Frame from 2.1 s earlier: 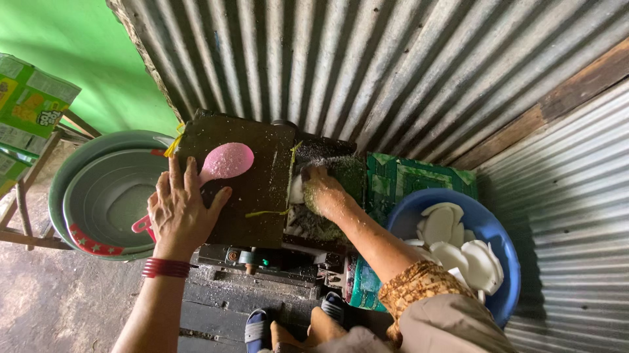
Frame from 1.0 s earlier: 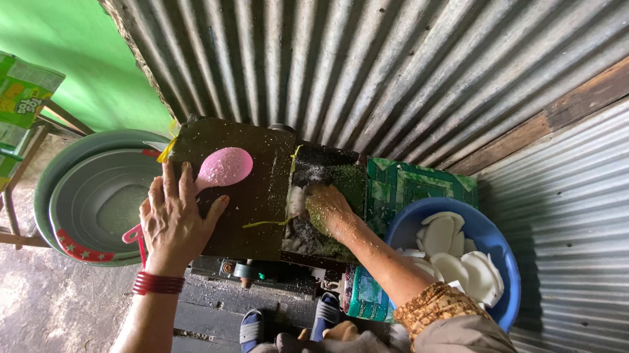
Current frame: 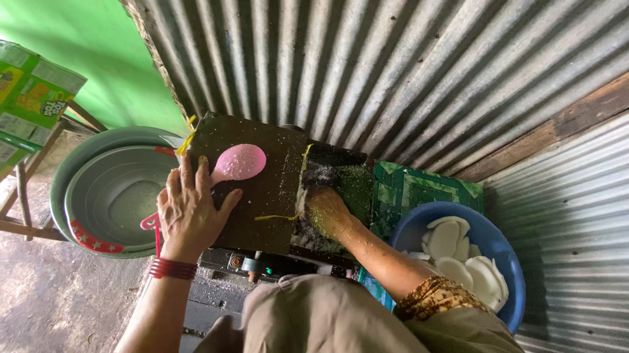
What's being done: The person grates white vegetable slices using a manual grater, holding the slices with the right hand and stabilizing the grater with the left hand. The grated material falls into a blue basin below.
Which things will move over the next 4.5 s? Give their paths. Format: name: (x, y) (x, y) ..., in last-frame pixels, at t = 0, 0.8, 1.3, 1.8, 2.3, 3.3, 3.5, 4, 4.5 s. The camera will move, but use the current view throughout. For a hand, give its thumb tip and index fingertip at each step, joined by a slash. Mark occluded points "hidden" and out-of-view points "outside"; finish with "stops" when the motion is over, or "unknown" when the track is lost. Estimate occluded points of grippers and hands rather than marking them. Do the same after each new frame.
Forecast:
white coconut slices: hidden hidden hidden hidden (397, 263) (312, 187) (307, 195) (303, 193) (304, 200)
left hand: (239, 194)/(199, 157) (239, 194)/(201, 157) (238, 193)/(205, 155) (222, 184)/(185, 155) (233, 187)/(197, 152) (233, 196)/(194, 160) stops
right hand: (310, 208)/(308, 210) (313, 213)/(309, 208) (308, 218)/(309, 221) (410, 209)/(408, 206) (399, 255)/(399, 255) (323, 195)/(316, 174) (334, 198)/(317, 181) (322, 203)/(319, 190) (317, 215)/(315, 187)

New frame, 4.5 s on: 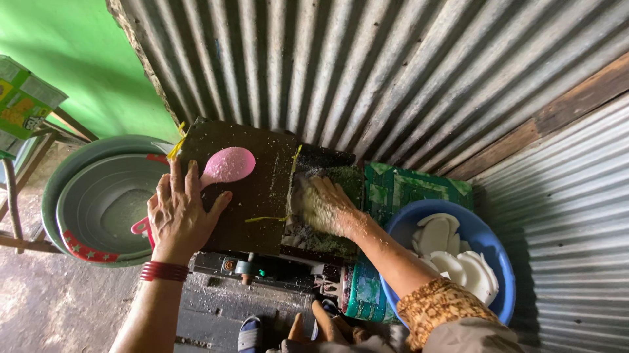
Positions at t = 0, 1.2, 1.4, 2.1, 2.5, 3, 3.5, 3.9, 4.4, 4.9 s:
white coconut slices: (298, 201) (294, 220) (292, 221) (295, 209) (297, 209) (298, 208) (299, 210) (298, 214) (297, 218) (295, 211)
right hand: (311, 216)/(308, 187) (314, 235)/(305, 209) (313, 227)/(304, 209) (308, 221)/(300, 195) (319, 219)/(309, 199) (318, 216)/(314, 209) (314, 222)/(312, 211) (308, 222)/(308, 213) (309, 211)/(309, 209) (312, 214)/(308, 210)

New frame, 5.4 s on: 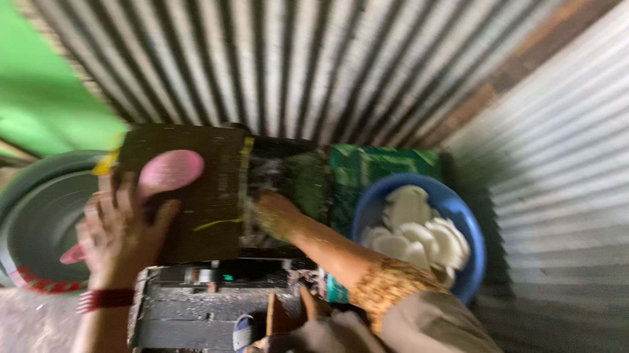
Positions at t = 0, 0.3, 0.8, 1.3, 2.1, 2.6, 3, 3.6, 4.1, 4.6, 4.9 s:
white coconut slices: hidden (417, 265) (412, 254) (393, 184) (260, 198) (254, 204) (254, 207) (254, 207) (260, 207) hidden hidden
right hand: (263, 217)/(265, 220) (320, 199)/(315, 193) (392, 252)/(386, 223) (385, 195)/(384, 175) (286, 204)/(279, 199) (276, 214)/(275, 212) (264, 193)/(256, 193) (260, 201)/(256, 196) (270, 200)/(267, 201) (269, 207)/(272, 210) (251, 212)/(252, 210)

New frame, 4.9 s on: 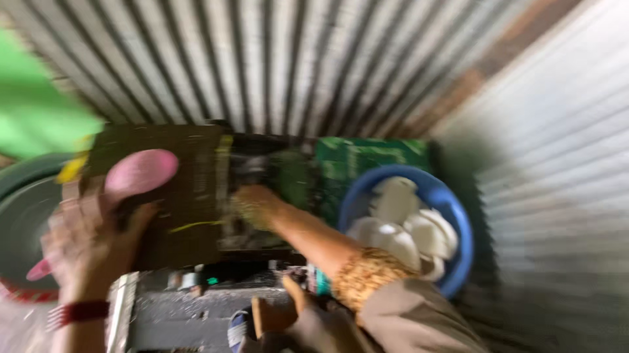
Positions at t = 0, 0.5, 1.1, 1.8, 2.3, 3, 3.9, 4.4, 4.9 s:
white coconut slices: hidden (396, 196) (383, 194) (383, 200) (366, 184) (252, 194) (250, 206) (250, 203) (248, 208)
right hand: (235, 215)/(236, 213) (379, 202)/(381, 199) (378, 202)/(379, 197) (382, 196)/(385, 187) (387, 180)/(386, 173) (271, 188)/(263, 179) (269, 208)/(258, 188) (267, 201)/(261, 181) (274, 208)/(259, 191)

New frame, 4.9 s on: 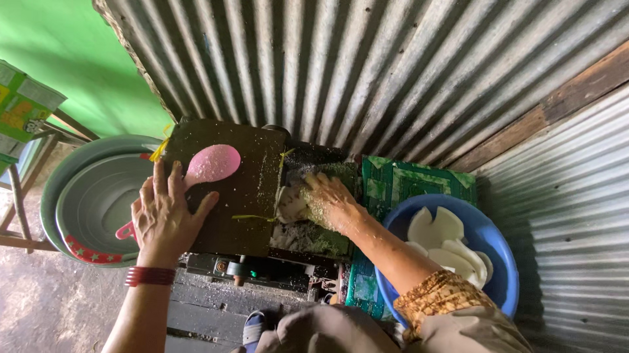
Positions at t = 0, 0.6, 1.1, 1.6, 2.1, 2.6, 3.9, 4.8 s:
white coconut slices: (291, 203) (288, 208) (287, 212) (282, 222) (285, 209) (285, 209) hidden hidden
left hand: (217, 196)/(175, 161) (217, 197)/(174, 162) (215, 195)/(172, 161) (214, 195)/(171, 161) (214, 195)/(171, 160) (216, 195)/(172, 160) (218, 192)/(177, 155) (205, 185)/(164, 160)
right hand: (314, 208)/(303, 190) (314, 214)/(305, 195) (313, 223)/(300, 208) (304, 219)/(292, 206) (311, 212)/(303, 203) (302, 210)/(298, 198) (287, 210)/(287, 212) (406, 223)/(413, 216)

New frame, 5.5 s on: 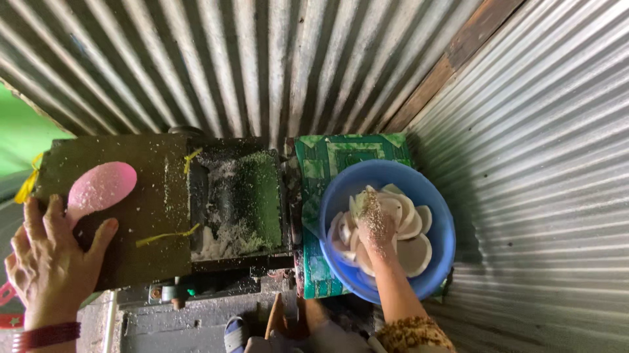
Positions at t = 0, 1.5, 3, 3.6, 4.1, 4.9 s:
white coconut slices: (371, 206) (226, 206) (222, 212) (227, 210) (219, 223) (236, 223)
right hand: (363, 212)/(371, 199) (240, 217)/(238, 194) (225, 213)/(232, 200) (237, 222)/(243, 202) (232, 241)/(234, 212) (246, 204)/(245, 195)

